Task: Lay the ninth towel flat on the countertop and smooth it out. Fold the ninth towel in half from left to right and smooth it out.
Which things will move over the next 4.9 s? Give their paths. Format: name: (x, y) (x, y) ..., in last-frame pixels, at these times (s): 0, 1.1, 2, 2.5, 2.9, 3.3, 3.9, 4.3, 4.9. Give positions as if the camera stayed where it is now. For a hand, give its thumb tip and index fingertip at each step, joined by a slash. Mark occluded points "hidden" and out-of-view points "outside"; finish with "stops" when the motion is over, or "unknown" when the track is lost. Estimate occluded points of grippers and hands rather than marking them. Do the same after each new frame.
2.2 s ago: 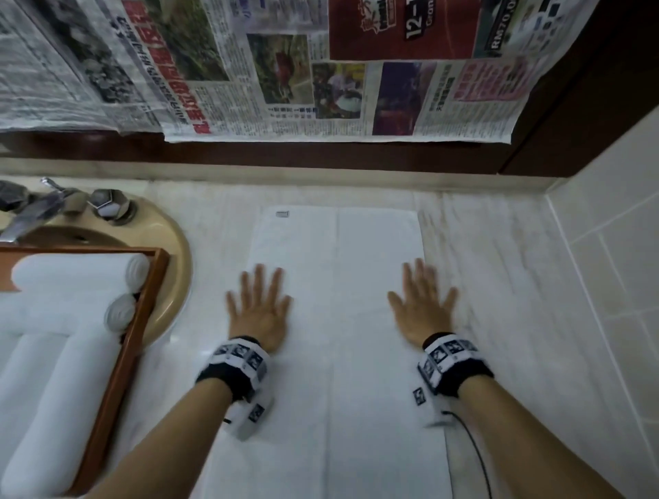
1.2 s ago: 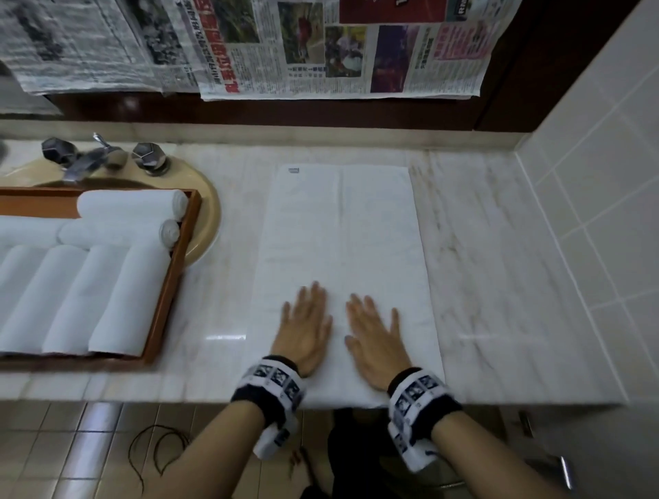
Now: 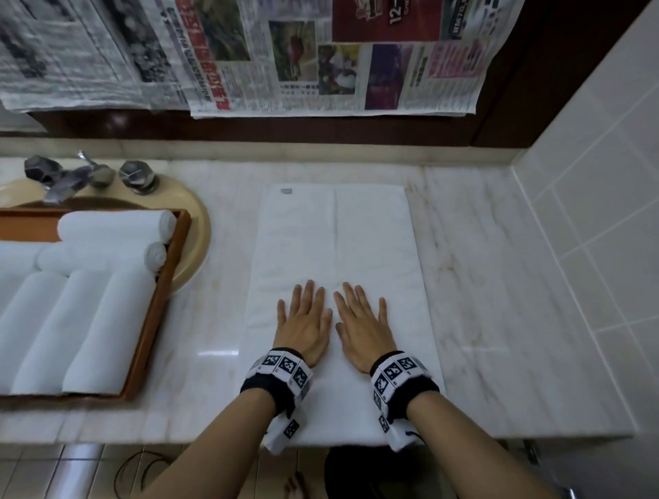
white hand towel: (338, 303) (340, 310) (336, 306) (308, 302) (305, 301) (303, 299) (304, 293) (306, 297) (293, 315)
left hand: (327, 309)/(321, 286) (300, 243)/(287, 218) (360, 262)/(350, 272) (271, 249)/(275, 264) (265, 248)/(261, 262) (252, 241)/(251, 254) (253, 241)/(250, 255) (255, 242)/(251, 255) (270, 249)/(260, 251)
right hand: (340, 322)/(339, 291) (401, 187)/(396, 188) (354, 167)/(351, 171) (293, 167)/(293, 169) (296, 195)/(288, 188) (297, 183)/(294, 183) (282, 237)/(265, 219) (283, 221)/(278, 197) (329, 307)/(324, 286)

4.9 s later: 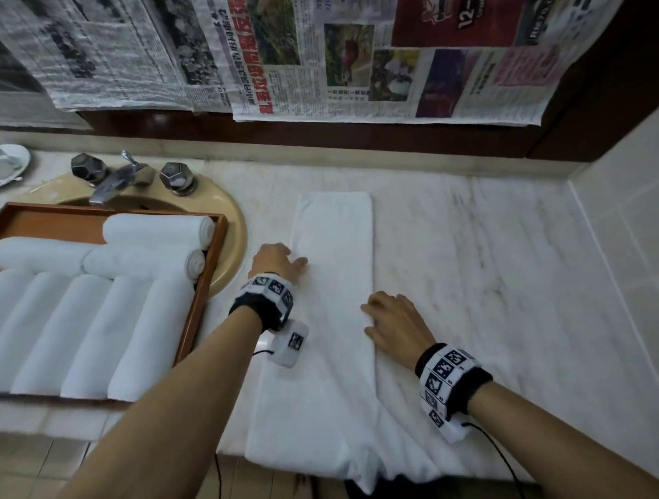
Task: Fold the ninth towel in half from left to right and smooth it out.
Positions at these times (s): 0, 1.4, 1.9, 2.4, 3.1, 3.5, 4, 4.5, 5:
white hand towel: (325, 329) (331, 324) (328, 329) (331, 319) (332, 317) (333, 314) (332, 318) stops
left hand: (307, 263)/(296, 263) (305, 483)/(319, 498) (288, 478)/(283, 472) (290, 474)/(278, 438) (258, 433)/(257, 465) (246, 440)/(243, 472) (247, 441)/(245, 453) (252, 436)/(243, 454) (265, 397)/(259, 405)
right hand: (366, 329)/(361, 304) (366, 405)/(355, 347) (371, 406)/(357, 353) (290, 394)/(286, 395) (269, 379)/(272, 371) (269, 372)/(274, 369) (286, 363)/(271, 366) (286, 365)/(268, 363) (277, 321)/(274, 325)

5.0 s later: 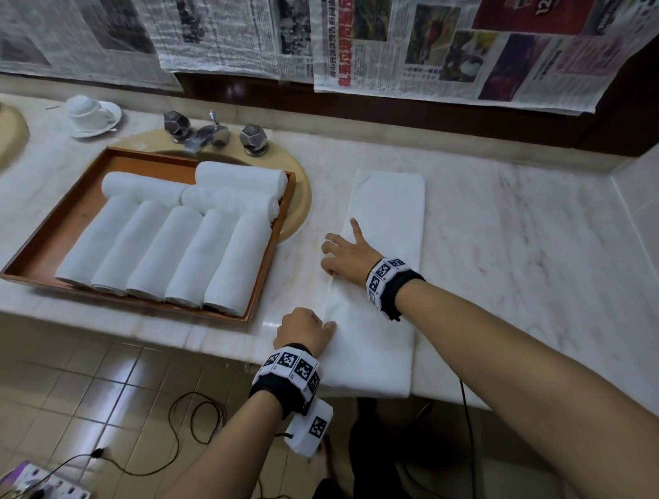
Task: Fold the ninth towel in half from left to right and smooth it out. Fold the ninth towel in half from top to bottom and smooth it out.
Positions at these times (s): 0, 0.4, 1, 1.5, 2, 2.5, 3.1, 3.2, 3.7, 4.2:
white hand towel: (377, 283) (376, 285) (372, 290) (372, 290) (376, 274) (386, 245) (389, 243) (388, 256) stops
left hand: (330, 324)/(323, 331) (330, 298)/(324, 299) (389, 244)/(373, 225) (366, 198)/(345, 191) (386, 213)/(379, 188) (390, 192)/(389, 171) (403, 215)/(403, 192) (375, 220)/(369, 199) (350, 247)/(338, 226) (368, 303)/(365, 273)
right hand: (342, 263)/(337, 268) (347, 257)/(335, 244) (398, 254)/(412, 229) (397, 245)/(417, 210) (412, 221)/(425, 203) (421, 190)/(431, 173) (405, 219)/(410, 198) (427, 225)/(438, 205) (429, 263)/(448, 247) (393, 322)/(405, 293)

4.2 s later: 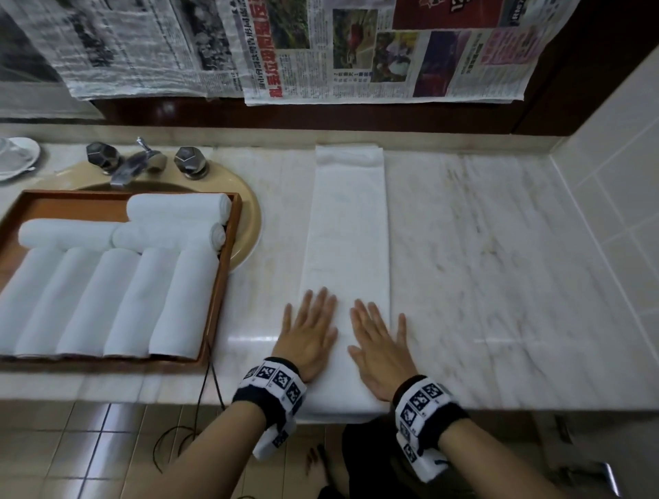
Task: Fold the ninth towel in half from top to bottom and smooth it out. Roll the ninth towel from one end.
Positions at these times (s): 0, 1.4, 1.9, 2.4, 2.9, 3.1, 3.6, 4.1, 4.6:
white hand towel: (346, 276) (346, 276) (346, 276) (347, 268) (348, 272) (348, 295) (350, 285) (348, 264) (349, 269)
left hand: (328, 324)/(322, 293) (327, 325)/(317, 294) (287, 351)/(289, 335) (287, 370)/(293, 373) (329, 356)/(324, 348) (323, 336)/(312, 352) (335, 324)/(329, 292) (332, 276)/(327, 248) (323, 345)/(318, 321)
right hand: (356, 340)/(366, 306) (365, 330)/(382, 296) (358, 362)/(355, 340) (353, 362)/(351, 361) (361, 365)/(358, 352) (366, 347)/(359, 334) (360, 329)/(367, 296) (353, 304)/(358, 269) (350, 345)/(352, 331)

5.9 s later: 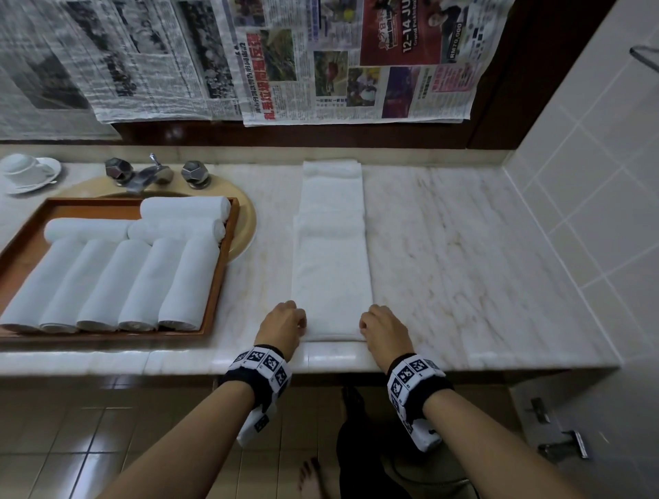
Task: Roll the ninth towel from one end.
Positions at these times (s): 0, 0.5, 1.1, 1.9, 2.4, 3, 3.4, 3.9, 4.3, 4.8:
left hand: (298, 325)/(303, 327) (307, 330)/(306, 325) (303, 324)/(301, 321) (306, 334)/(305, 330) (307, 319)/(307, 319) (301, 354)/(306, 342) (314, 324)/(316, 316) (321, 345)/(318, 334) (310, 335)/(317, 327) (319, 314)/(324, 316)
right hand: (370, 351)/(367, 344) (364, 360)/(364, 350) (366, 323)/(366, 323) (363, 340)/(358, 332) (366, 320)/(364, 321) (363, 346)/(355, 334) (361, 323)/(355, 316) (354, 346)/(349, 332) (364, 325)/(346, 314) (351, 333)/(348, 331)

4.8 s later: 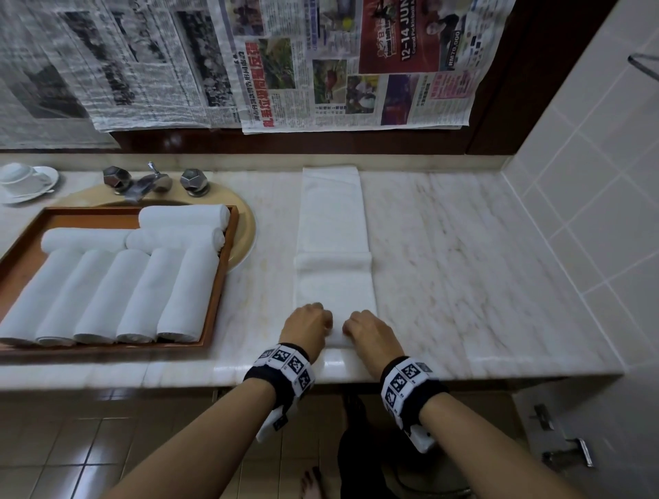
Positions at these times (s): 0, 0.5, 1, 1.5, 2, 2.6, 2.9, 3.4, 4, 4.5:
white hand towel: (334, 260) (334, 257) (337, 263) (338, 263) (337, 267) (338, 261) (337, 268) (337, 272) stops
left hand: (320, 324)/(326, 325) (314, 360)/(327, 347) (318, 335)/(330, 325) (317, 360)/(332, 336) (321, 363)/(336, 330) (315, 337)/(334, 313) (319, 341)/(335, 322) (319, 354)/(336, 319) (320, 356)/(339, 319) (327, 348)/(340, 315)
right hand: (353, 342)/(350, 340) (364, 339)/(346, 326) (347, 374)/(343, 339) (348, 364)/(343, 332) (356, 340)/(340, 321) (356, 339)/(343, 311) (356, 342)/(345, 317) (354, 325)/(340, 309) (357, 322)/(341, 307) (357, 316)/(344, 309)

